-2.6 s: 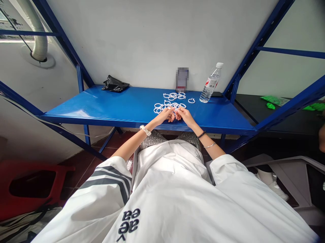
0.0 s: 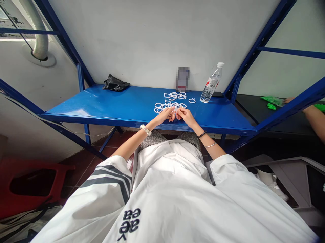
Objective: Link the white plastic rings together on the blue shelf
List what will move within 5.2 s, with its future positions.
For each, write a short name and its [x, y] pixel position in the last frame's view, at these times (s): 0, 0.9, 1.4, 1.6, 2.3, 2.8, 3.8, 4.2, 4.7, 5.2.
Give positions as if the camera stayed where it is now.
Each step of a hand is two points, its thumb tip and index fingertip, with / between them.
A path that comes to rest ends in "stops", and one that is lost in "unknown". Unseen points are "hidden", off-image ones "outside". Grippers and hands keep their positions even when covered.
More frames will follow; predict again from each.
left hand: [177, 104]/[176, 118] [177, 105]/[176, 118] [177, 105]/[175, 117] [178, 106]/[175, 113] [179, 108]/[177, 112] [181, 112]/[179, 112] [177, 105]/[174, 113] [175, 104]/[172, 115] stops

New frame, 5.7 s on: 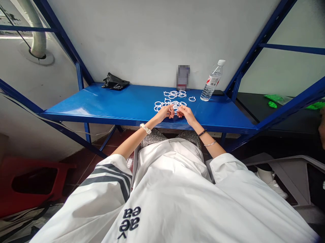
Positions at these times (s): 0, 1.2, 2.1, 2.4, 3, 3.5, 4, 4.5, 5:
left hand: [175, 103]/[172, 113] [178, 112]/[177, 107] [179, 114]/[177, 108] [179, 115]/[178, 109] [179, 115]/[178, 109] [175, 102]/[178, 108] [173, 100]/[178, 108] stops

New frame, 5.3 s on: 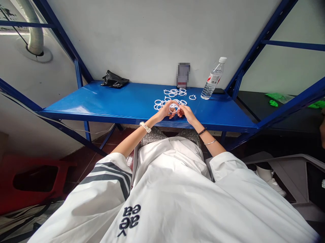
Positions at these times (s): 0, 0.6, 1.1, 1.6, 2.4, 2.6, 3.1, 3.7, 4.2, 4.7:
left hand: [174, 98]/[178, 106] [175, 100]/[179, 106] [176, 100]/[178, 107] [175, 103]/[175, 105] [176, 104]/[176, 106] stops
right hand: [176, 102]/[178, 112] [176, 103]/[179, 112] [175, 104]/[178, 111] [175, 106]/[177, 111] [175, 108]/[177, 114] [175, 109]/[176, 114] [175, 108]/[176, 114] [176, 105]/[176, 113] [175, 109]/[177, 114] [175, 109]/[177, 114]

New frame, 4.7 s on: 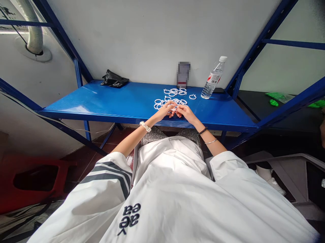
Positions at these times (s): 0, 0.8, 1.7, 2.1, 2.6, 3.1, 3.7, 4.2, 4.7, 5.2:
left hand: [177, 105]/[176, 106] [177, 104]/[176, 106] [175, 98]/[175, 108] [174, 100]/[174, 108] [175, 103]/[174, 106] [176, 102]/[177, 103] [175, 98]/[175, 105] [172, 94]/[175, 108] stops
right hand: [175, 108]/[177, 113] [174, 111]/[175, 114] [176, 105]/[177, 111] [176, 106]/[176, 112] [175, 106]/[176, 113] [176, 106]/[176, 109] [171, 110]/[175, 113] [171, 112]/[175, 116] [171, 114]/[175, 118] [171, 115]/[177, 118]

